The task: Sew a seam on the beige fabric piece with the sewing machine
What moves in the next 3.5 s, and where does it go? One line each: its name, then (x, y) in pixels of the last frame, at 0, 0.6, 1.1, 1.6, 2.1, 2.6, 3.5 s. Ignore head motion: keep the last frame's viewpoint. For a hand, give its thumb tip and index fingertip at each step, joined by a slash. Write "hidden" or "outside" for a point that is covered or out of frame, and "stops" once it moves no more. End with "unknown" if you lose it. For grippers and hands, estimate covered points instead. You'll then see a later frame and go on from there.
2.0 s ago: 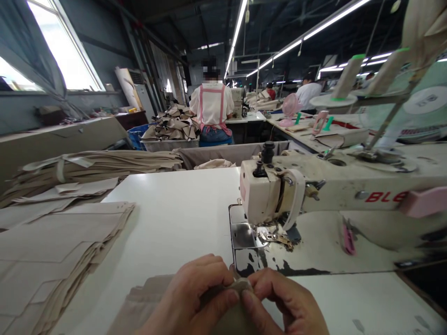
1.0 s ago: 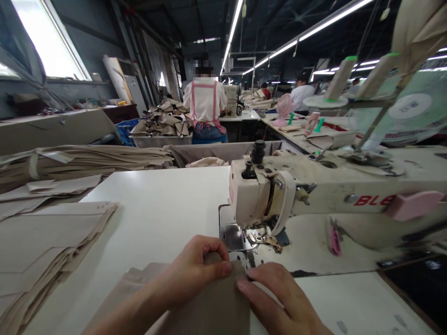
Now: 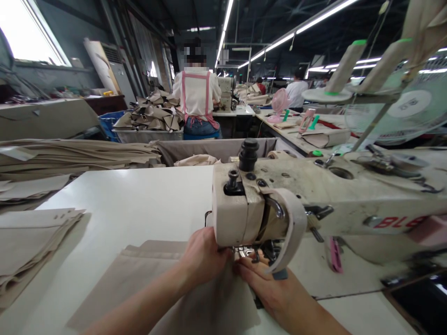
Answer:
beige fabric piece: (175, 294) (173, 293) (167, 304) (167, 310) (166, 309) (167, 309) (170, 274)
left hand: (225, 251)/(232, 249) (229, 262)/(230, 249) (232, 323)/(230, 303) (237, 333)/(235, 306) (239, 334)/(244, 315) (239, 328)/(246, 329) (222, 251)/(223, 252)
right hand: (251, 275)/(229, 271) (247, 269)/(231, 274) (250, 325)/(236, 290) (252, 304)/(240, 307) (253, 305)/(247, 311) (258, 334)/(250, 299) (253, 307)/(231, 293)

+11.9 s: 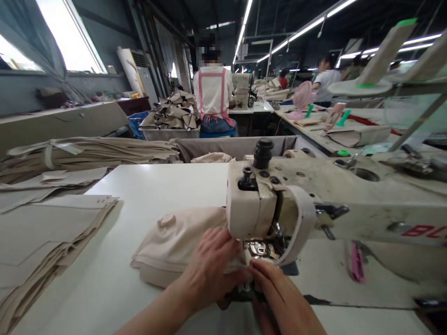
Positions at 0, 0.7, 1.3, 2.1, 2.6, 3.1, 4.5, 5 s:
beige fabric piece: (187, 249) (188, 255) (191, 237) stops
left hand: (252, 278)/(245, 265) (247, 269)/(254, 281) (241, 255)/(247, 259) (240, 252)/(245, 261) (241, 253)/(248, 261) (242, 253)/(248, 259) (239, 252)/(248, 261) (238, 252)/(247, 258)
right hand: (264, 297)/(249, 272) (270, 306)/(245, 283) (265, 288)/(244, 261) (266, 287)/(247, 267) (266, 285)/(247, 263) (272, 284)/(253, 265) (277, 283)/(251, 255) (273, 277)/(251, 253)

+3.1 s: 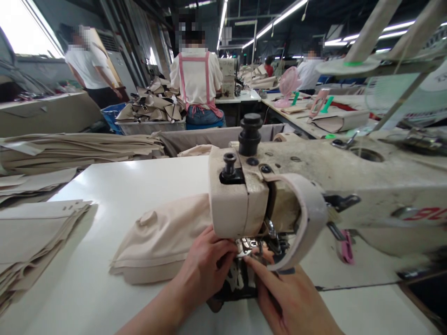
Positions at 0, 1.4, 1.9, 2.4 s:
left hand: (232, 251)/(239, 257) (230, 250)/(239, 259) (228, 251)/(238, 255) (228, 235)/(233, 234)
right hand: (265, 280)/(244, 263) (270, 277)/(242, 252) (266, 272)/(241, 250) (275, 273)/(262, 270)

